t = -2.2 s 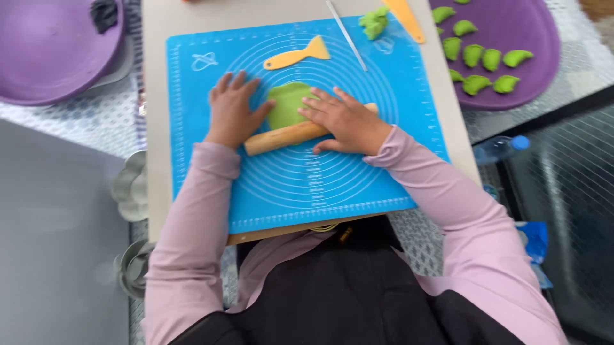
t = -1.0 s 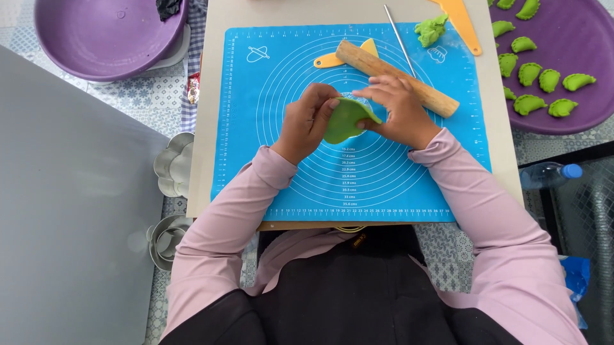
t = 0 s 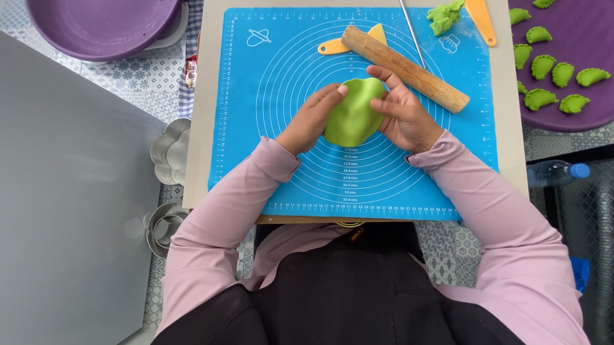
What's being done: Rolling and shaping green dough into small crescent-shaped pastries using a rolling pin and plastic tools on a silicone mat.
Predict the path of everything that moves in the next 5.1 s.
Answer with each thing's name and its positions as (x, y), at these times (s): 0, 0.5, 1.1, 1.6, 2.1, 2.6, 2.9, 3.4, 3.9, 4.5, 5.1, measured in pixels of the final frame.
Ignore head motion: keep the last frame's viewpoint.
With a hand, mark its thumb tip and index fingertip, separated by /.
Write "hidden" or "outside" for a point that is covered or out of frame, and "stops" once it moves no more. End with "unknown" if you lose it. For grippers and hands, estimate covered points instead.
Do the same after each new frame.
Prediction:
wooden rolling pin: (406, 68) (404, 68) (372, 95) (350, 108) (340, 130) (329, 137) (342, 96) (340, 103) (351, 102) (372, 120) (356, 115)
left hand: (343, 86)/(354, 83) (310, 88)/(317, 87) (360, 44)/(361, 27) (360, 56)/(350, 28) (326, 92)/(326, 67) (326, 146)/(316, 111) (323, 133)/(312, 119) (333, 123)/(315, 92) (376, 148)/(345, 100) (401, 174)/(378, 127) (382, 165)/(361, 114)
right hand: (371, 101)/(368, 71) (374, 82)/(379, 48) (371, 112)/(380, 94) (360, 106)/(372, 79) (336, 150)/(349, 110) (355, 157)/(338, 131) (363, 78)/(341, 70) (290, 72)/(286, 41) (325, 100)/(314, 57) (370, 121)/(350, 92) (364, 122)/(359, 91)

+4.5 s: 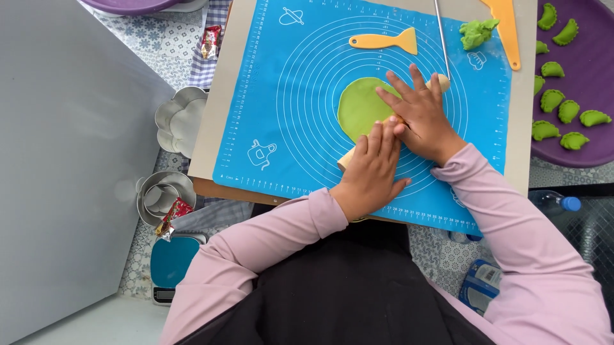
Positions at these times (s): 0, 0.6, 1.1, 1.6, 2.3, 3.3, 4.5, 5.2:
wooden rolling pin: (393, 123) (376, 116) (362, 90) (351, 83) (376, 111) (402, 73) (437, 39) (437, 39)
left hand: (411, 181)/(398, 130) (395, 169)/(385, 115) (375, 128)/(344, 74) (355, 95)/(312, 51) (390, 125)/(378, 72) (359, 69)/(381, 78) (367, 90)/(376, 71) (368, 95)/(377, 77)
right hand: (394, 123)/(376, 91) (383, 124)/(383, 92) (345, 65)/(335, 34) unknown

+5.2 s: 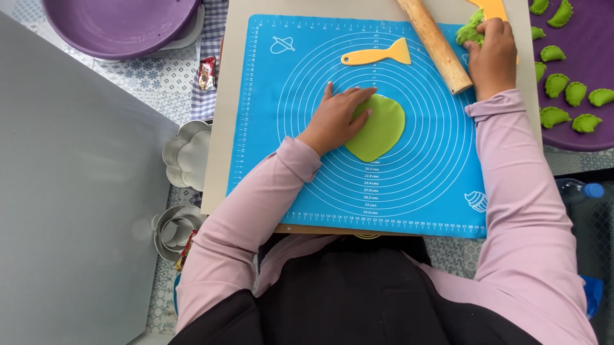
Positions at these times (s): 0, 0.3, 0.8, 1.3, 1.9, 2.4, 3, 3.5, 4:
lump of green dough scraps: (471, 31) (468, 30) (467, 34) (468, 39) (470, 39) (472, 34) (463, 43) stops
right hand: (470, 41)/(482, 30) (475, 37)/(477, 31) (480, 40)/(472, 37) (485, 45)/(469, 40) (462, 39)/(484, 30) (475, 27)/(488, 32) (482, 40)/(473, 32) (492, 45)/(482, 21) (511, 19)/(499, 16)

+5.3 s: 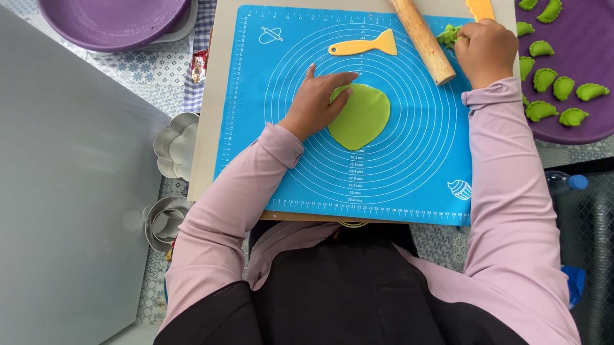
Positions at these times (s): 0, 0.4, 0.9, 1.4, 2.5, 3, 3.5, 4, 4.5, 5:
small piece of green dough: hidden hidden hidden hidden (365, 83) (358, 82) (355, 86) (358, 91) (350, 85) (344, 78)
left hand: (349, 88)/(358, 77) (349, 87)/(357, 76) (349, 87)/(357, 76) (349, 87)/(358, 76) (362, 93)/(357, 77) (361, 94)/(356, 80) (355, 90)/(360, 92) (362, 108)/(366, 96) (349, 84)/(349, 97) (340, 78)/(352, 72)
right hand: (469, 37)/(459, 36) (480, 22)/(478, 15) (458, 30)/(464, 34) (472, 34)/(464, 26) (374, 94)/(365, 80) (353, 95)/(365, 82) (351, 113)/(344, 67) (359, 101)/(350, 72) (435, 14)/(427, 23) (445, 43)/(462, 32)

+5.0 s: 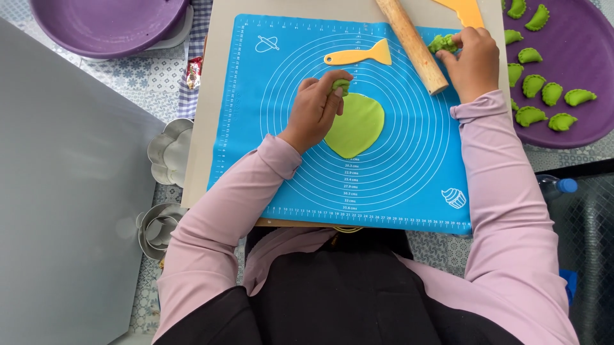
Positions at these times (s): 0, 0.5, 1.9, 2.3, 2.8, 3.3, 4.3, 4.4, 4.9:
small piece of green dough: (341, 87) (337, 92) (334, 89) (334, 85) (341, 90) (349, 97) stops
left hand: (337, 87)/(349, 81) (350, 96)/(347, 83) (348, 94)/(344, 79) (345, 87)/(344, 80) (341, 89)/(350, 92) (351, 96)/(358, 99) (356, 100)/(364, 102) (353, 94)/(360, 98) (351, 93)/(363, 100)
right hand: (439, 52)/(455, 41) (451, 45)/(455, 42) (458, 50)/(446, 38) (455, 43)/(457, 34) (464, 11)/(467, 11) (343, 107)/(354, 92) (347, 126)/(342, 81) (345, 129)/(344, 81) (343, 122)/(344, 77)

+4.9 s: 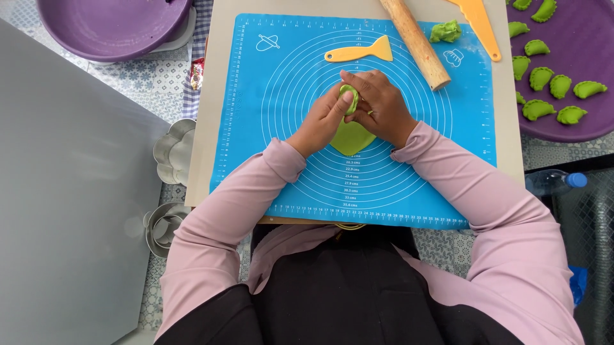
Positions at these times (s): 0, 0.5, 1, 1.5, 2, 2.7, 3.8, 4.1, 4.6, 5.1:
small piece of green dough: (349, 99) (350, 102) (351, 102) (354, 103) (352, 103) (363, 95) (357, 102) (349, 109) (356, 113) (326, 96)
left hand: (349, 90)/(361, 97) (362, 105)/(365, 87) (351, 98)/(364, 96) (354, 102)/(357, 99) (344, 88)/(355, 99) (355, 97)/(362, 100) (363, 106)/(372, 90) (346, 93)/(355, 112) (369, 119)/(369, 114) (340, 87)/(347, 95)
right hand: (342, 120)/(343, 74) (356, 94)/(343, 90) (351, 106)/(343, 68) (338, 109)/(339, 79) (341, 114)/(339, 82) (351, 103)/(360, 93) (368, 101)/(360, 102) (354, 123)/(347, 80) (372, 120)/(336, 91) (361, 99)/(348, 74)

